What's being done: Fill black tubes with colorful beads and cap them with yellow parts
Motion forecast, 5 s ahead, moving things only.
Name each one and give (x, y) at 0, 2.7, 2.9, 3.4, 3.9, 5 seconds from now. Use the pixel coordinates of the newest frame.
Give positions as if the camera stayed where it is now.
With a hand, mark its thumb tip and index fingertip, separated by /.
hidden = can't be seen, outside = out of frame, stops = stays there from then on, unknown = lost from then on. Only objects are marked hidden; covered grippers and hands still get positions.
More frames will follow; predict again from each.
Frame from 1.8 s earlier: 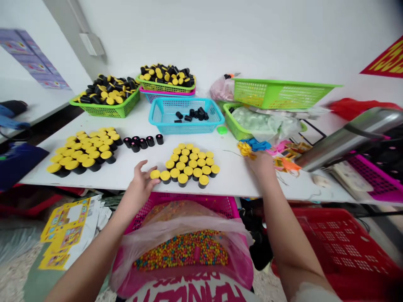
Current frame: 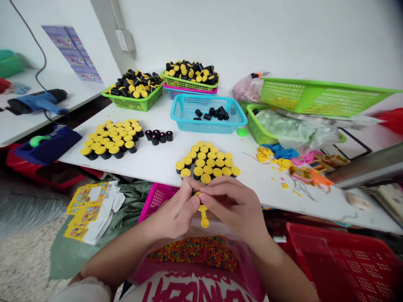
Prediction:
black tube: (199, 206) (159, 173) (178, 168) (181, 167) stops
yellow cap: (201, 201) (160, 169) (177, 164) (180, 162) stops
yellow cap: hidden hidden hidden hidden (275, 145) (198, 190)
left hand: (197, 195)/(201, 195) (172, 173)/(168, 162) (179, 168)/(174, 153) (167, 142)/(167, 134) (176, 138)/(171, 133) (192, 192)/(191, 183)

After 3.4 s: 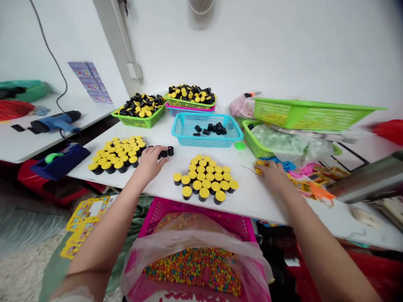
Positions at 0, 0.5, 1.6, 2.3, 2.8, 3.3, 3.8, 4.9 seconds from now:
black tube: hidden hidden (187, 207) (197, 221) (193, 223) (172, 194) (175, 182) hidden
yellow cap: hidden (267, 159) (192, 204) (197, 210) (199, 226) (171, 189) (175, 177) hidden
yellow cap: hidden hidden hidden hidden hidden hidden (255, 163) (210, 191)
left hand: (167, 157)/(167, 150) (175, 152)/(171, 148) (187, 205)/(186, 197) (195, 199)/(196, 197) (196, 242)/(202, 216) (177, 201)/(168, 175) (179, 183)/(171, 165) (199, 198)/(208, 182)
right hand: (261, 172)/(255, 166) (264, 163)/(263, 151) (200, 217)/(195, 208) (204, 220)/(196, 208) (208, 237)/(193, 198) (226, 180)/(225, 167) (255, 167)/(255, 164) (225, 202)/(215, 196)

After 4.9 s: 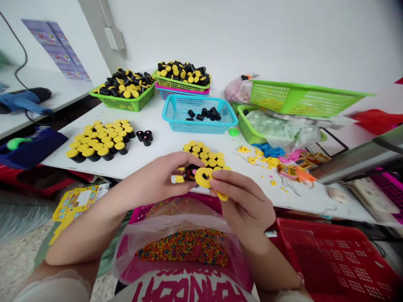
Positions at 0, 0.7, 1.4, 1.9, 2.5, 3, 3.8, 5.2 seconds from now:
black tube: (191, 173) (184, 192) (190, 207) (193, 204) (190, 201) (176, 185) (164, 170) (164, 170)
yellow cap: (204, 177) (178, 184) (185, 193) (186, 193) (192, 201) (178, 183) (164, 164) (164, 164)
black tube: hidden hidden hidden hidden hidden hidden (139, 134) (194, 203)
yellow cap: hidden hidden hidden hidden hidden hidden (256, 141) (195, 190)
left hand: (194, 184)/(203, 167) (180, 177)/(180, 168) (190, 182)/(191, 176) (193, 183)/(195, 182) (198, 206)/(199, 201) unknown
right hand: (221, 187)/(212, 181) (194, 201)/(189, 189) (201, 204)/(192, 191) (195, 209)/(193, 187) (195, 206)/(183, 194) (242, 151)/(239, 145) (252, 146)/(252, 140) (199, 205)/(198, 188)

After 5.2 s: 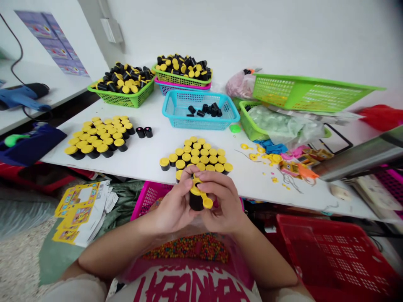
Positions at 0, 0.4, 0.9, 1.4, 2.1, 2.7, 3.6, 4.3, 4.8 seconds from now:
black tube: (196, 200) (195, 197) (193, 201) (196, 198) (174, 194) (167, 166) stops
yellow cap: (197, 187) (194, 186) (191, 189) (203, 201) (175, 189) (166, 161) stops
black tube: hidden hidden hidden hidden hidden hidden (188, 175) (187, 206) (193, 214)
yellow cap: hidden hidden hidden hidden hidden hidden (199, 182) (187, 200) (190, 204)
left hand: (194, 178)/(196, 174) (195, 178)/(200, 187) (193, 177)/(196, 200) (200, 211)/(207, 187) (174, 196)/(174, 184) (161, 153)/(158, 142) (189, 185)/(199, 165) (182, 188)/(197, 175) (185, 192)/(200, 186)
right hand: (200, 202)/(200, 185) (198, 203)/(196, 182) (193, 208)/(196, 183) (209, 209)/(198, 183) (202, 186)/(194, 164) (245, 147)/(243, 145) (206, 179)/(203, 174) (199, 212)/(188, 200) (198, 225)/(193, 203)

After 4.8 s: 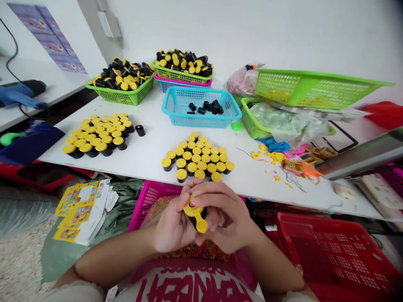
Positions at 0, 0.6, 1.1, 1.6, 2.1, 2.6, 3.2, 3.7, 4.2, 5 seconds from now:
black tube: (196, 217) (190, 200) (161, 173) (166, 172) (166, 172) (166, 172) (166, 172) (166, 172) (166, 172) hidden
yellow cap: (193, 207) (195, 199) (160, 169) (165, 167) (165, 167) (165, 167) (165, 167) (165, 167) (165, 167) hidden
black tube: (140, 130) (140, 130) (140, 130) (139, 127) (170, 151) (192, 200) (194, 210) (201, 228) (192, 226) hidden
yellow cap: hidden hidden (256, 152) (263, 134) (234, 160) (201, 193) (194, 196) (204, 214) (192, 223) hidden
left hand: (186, 192)/(202, 186) (195, 212)/(199, 188) (167, 172)/(158, 159) (146, 130)/(135, 122) (176, 158)/(167, 149) (198, 205)/(199, 187) (188, 182)/(198, 181) (194, 204)/(204, 187) (195, 233)/(206, 212) (187, 187)/(162, 151)
right hand: (201, 227)/(195, 205) (189, 205)/(182, 190) (253, 149)/(253, 148) (263, 142)/(264, 137) (238, 170)/(238, 161) (208, 207)/(204, 197) (202, 208)/(193, 198) (217, 240)/(210, 209) (188, 231)/(178, 205) (203, 188)/(208, 149)

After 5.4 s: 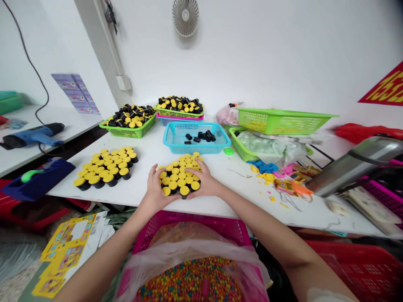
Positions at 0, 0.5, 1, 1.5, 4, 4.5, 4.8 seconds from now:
bunch of yellow-capped black tubes: (180, 175) (167, 168) stops
light blue plastic basket: (196, 138) (196, 138) (194, 134) (208, 117) hidden (44, 270) (69, 251)
pile of black plastic pieces: (203, 137) (203, 137) (201, 135) hidden (217, 146) stops
handful of yellow-capped black tubes: (92, 180) (92, 180) (92, 180) (92, 180) (92, 180) (88, 178) (82, 184)
left hand: (179, 194)/(164, 169) (168, 186)/(159, 168) (164, 182)/(158, 168) (160, 179)/(158, 170) unknown
right hand: (188, 200)/(186, 171) (180, 170)/(180, 151) (204, 145)/(204, 144) (216, 140)/(219, 140) (118, 231)/(113, 229) (84, 182)/(93, 167) (64, 199)/(76, 179)

